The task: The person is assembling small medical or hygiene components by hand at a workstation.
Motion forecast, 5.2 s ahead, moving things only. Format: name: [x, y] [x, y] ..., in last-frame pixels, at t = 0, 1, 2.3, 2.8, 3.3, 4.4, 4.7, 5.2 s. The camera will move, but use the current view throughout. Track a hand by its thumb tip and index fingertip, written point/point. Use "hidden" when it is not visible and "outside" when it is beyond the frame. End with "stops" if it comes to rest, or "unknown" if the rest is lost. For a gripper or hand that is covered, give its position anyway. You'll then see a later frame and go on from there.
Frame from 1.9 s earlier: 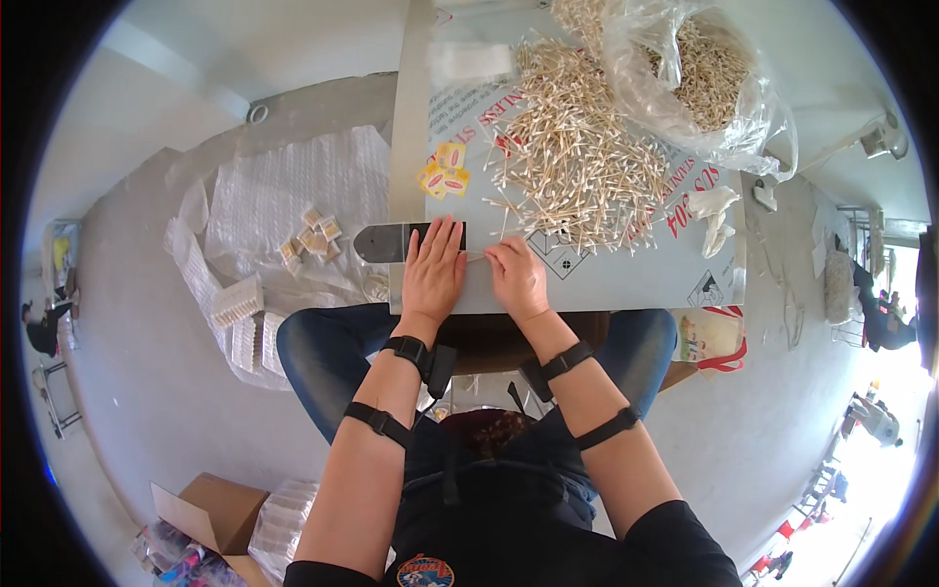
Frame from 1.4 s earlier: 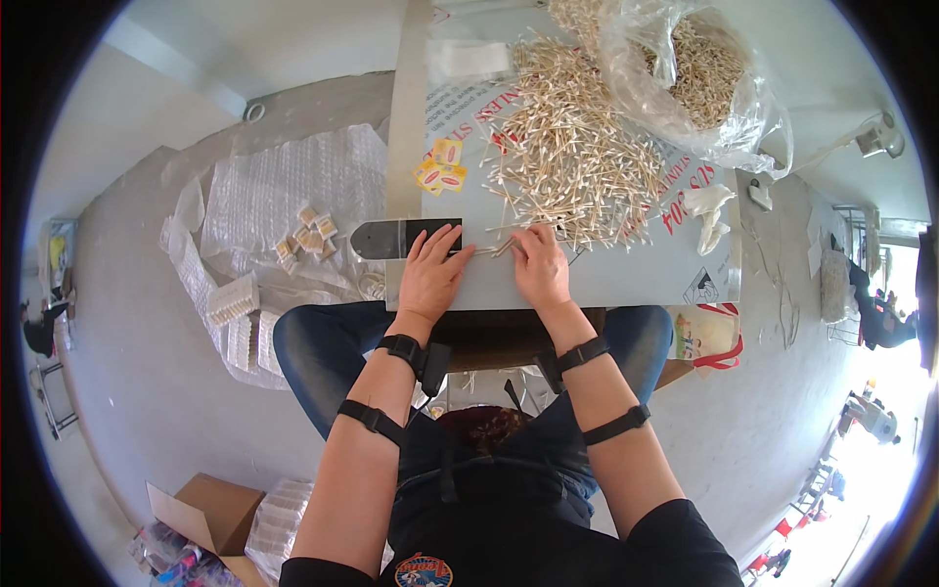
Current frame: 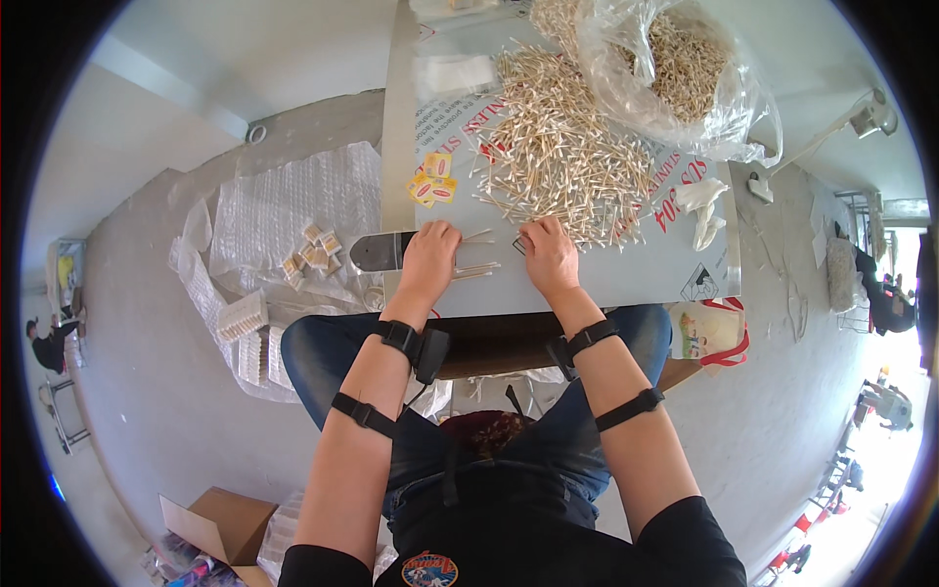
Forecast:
left hand: [454, 244]/[454, 241] [455, 265]/[462, 258] [459, 235]/[460, 234] [465, 263]/[467, 255] [466, 257]/[468, 239] [500, 216]/[500, 207] [456, 234]/[453, 230] [453, 239]/[455, 233]
right hand: [524, 238]/[523, 233] [495, 248]/[495, 248] [521, 230]/[521, 222] [510, 222]/[509, 217] [500, 241]/[492, 233] [534, 225]/[532, 217] [539, 219]/[540, 216] [491, 249]/[482, 243]

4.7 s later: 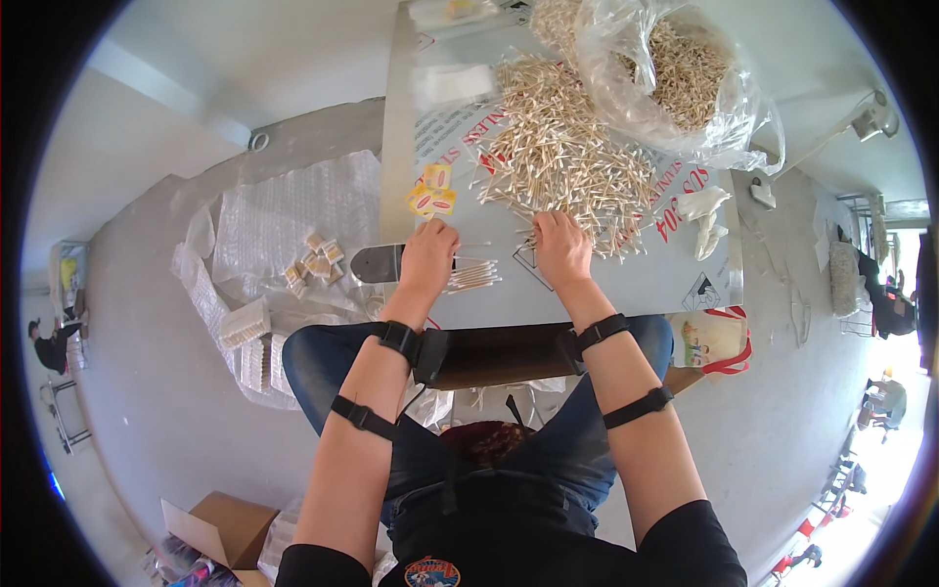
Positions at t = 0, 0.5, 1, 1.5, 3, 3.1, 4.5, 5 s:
left hand: [455, 245]/[452, 242] [452, 251]/[453, 244] [459, 258]/[458, 255] [453, 254]/[451, 249] [444, 250]/[440, 236] [441, 250]/[437, 233] [425, 252]/[435, 228] [419, 249]/[432, 227]
right hand: [538, 230]/[539, 227] [490, 261]/[480, 255] [532, 248]/[531, 245] [478, 245]/[476, 244] [500, 248]/[496, 239] [498, 252]/[495, 240] [491, 251]/[486, 237] [507, 246]/[493, 236]

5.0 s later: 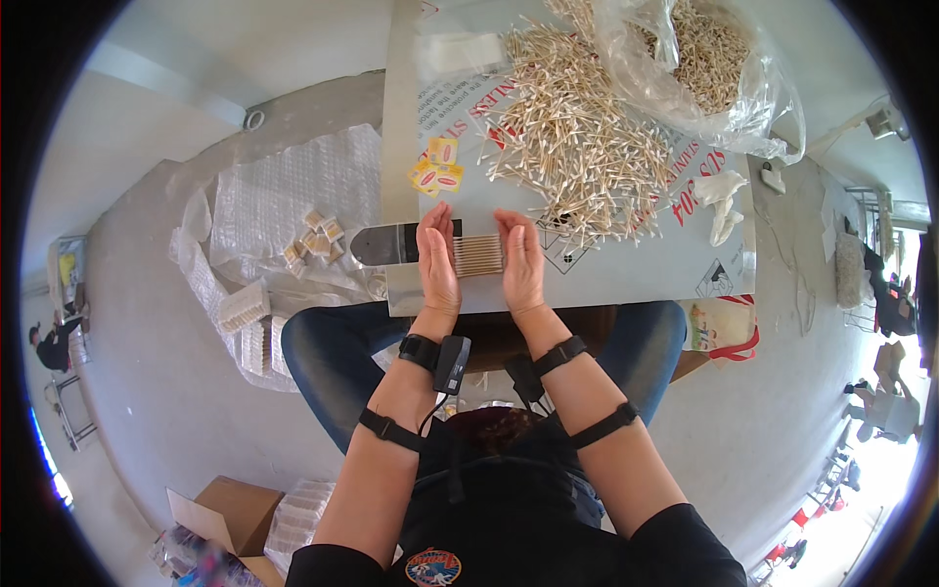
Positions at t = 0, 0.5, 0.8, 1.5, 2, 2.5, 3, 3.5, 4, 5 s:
left hand: [424, 228]/[438, 204] [480, 263]/[476, 226] [481, 261]/[476, 226] [480, 257]/[475, 223] [479, 255]/[476, 222] [481, 257]/[472, 221] [467, 249]/[445, 215] [470, 251]/[456, 217] stops
right hand: [517, 225]/[502, 214] [507, 266]/[508, 265] [506, 270]/[505, 268] [559, 279]/[554, 273] [559, 271]/[560, 266] [569, 242]/[570, 240] [477, 222]/[478, 220] [501, 244]/[497, 219] [488, 259]/[493, 225] [513, 260]/[506, 243]

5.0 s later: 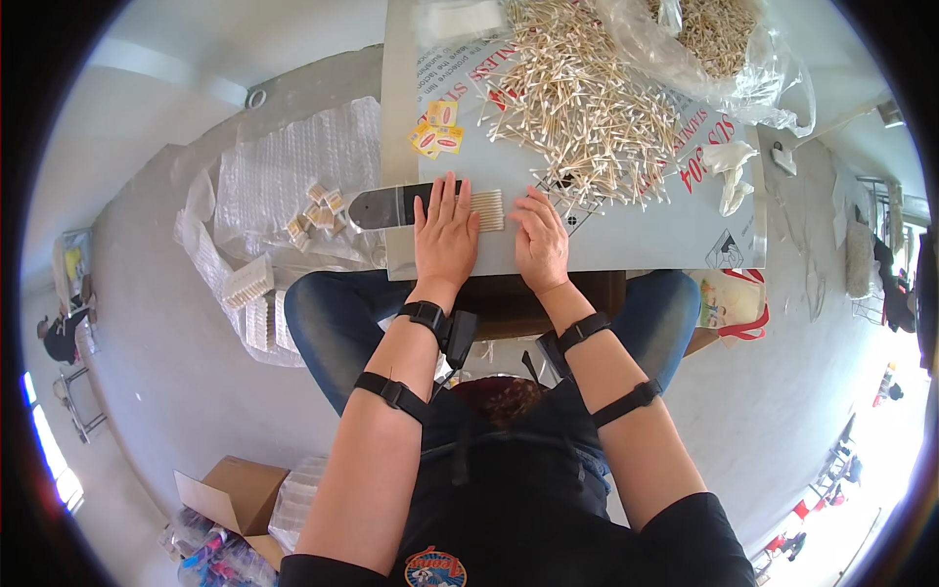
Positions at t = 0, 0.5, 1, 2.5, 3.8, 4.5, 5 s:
row of wooden cotton swabs: [486, 211] [486, 212] [487, 212] [487, 212] [477, 208] [430, 203] [427, 204]
right hand: [518, 224]/[511, 206] [522, 228]/[511, 226] [522, 228]/[510, 221] [517, 223]/[505, 204] [487, 228]/[491, 188] [444, 219]/[447, 178] [439, 218]/[442, 178]

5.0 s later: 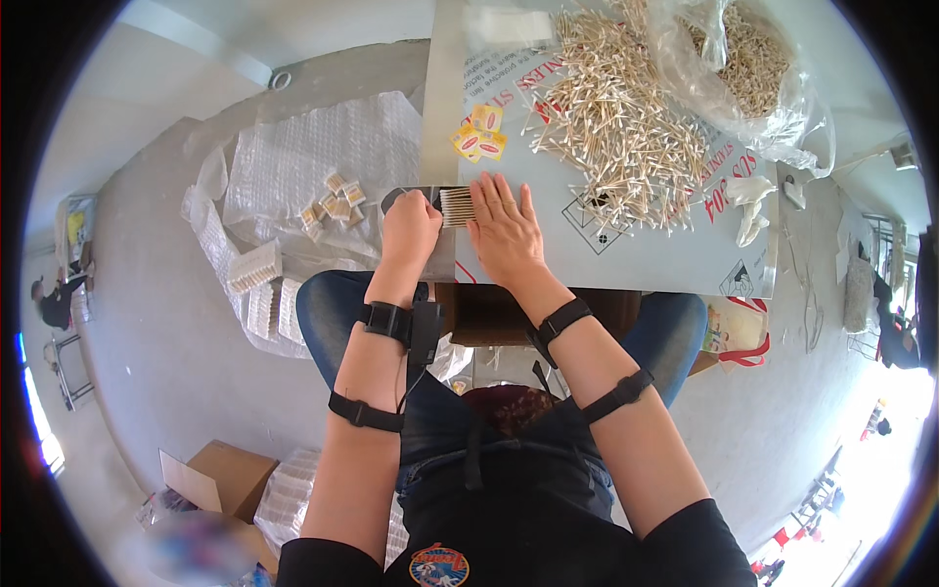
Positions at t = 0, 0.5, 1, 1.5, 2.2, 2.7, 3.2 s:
row of wooden cotton swabs: [459, 207] [442, 205] stops
small yellow label card: [491, 144] [491, 144] [491, 144] [491, 144] [489, 142] [509, 151] [526, 203]
left hand: [429, 206]/[422, 210] [433, 210]/[425, 213] [389, 184]/[405, 162] [389, 185]/[407, 160] [431, 189]/[430, 163] [424, 197]/[431, 175] [437, 194]/[452, 175]
right hand: [470, 222]/[477, 183] [452, 221]/[459, 180] [447, 232]/[463, 185] [429, 241]/[453, 190] [494, 155]/[511, 136] [507, 158]/[520, 151] [526, 203]/[529, 194]

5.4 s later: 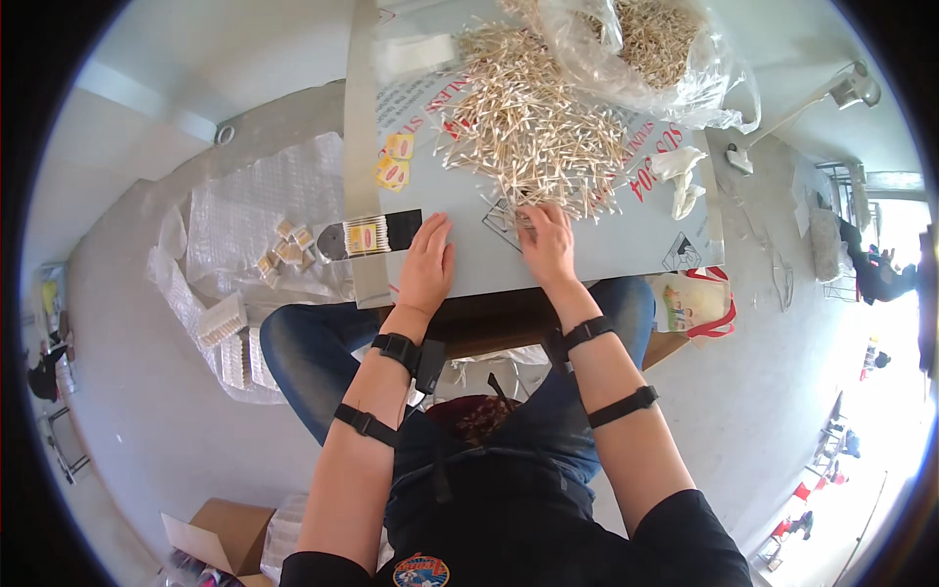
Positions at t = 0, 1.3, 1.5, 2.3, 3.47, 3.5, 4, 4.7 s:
left hand: [449, 246]/[449, 224] [458, 228]/[450, 225] [464, 239]/[452, 234] [440, 229]/[436, 227] [463, 260]/[453, 222] [464, 260]/[452, 222] [468, 249]/[460, 218] [463, 233]/[455, 216]
right hand: [524, 231]/[523, 211] [485, 238]/[485, 233] [488, 230]/[493, 226] [509, 220]/[509, 218] [501, 207]/[505, 208] [502, 208]/[506, 208] [500, 229]/[500, 221] [497, 223]/[501, 222]

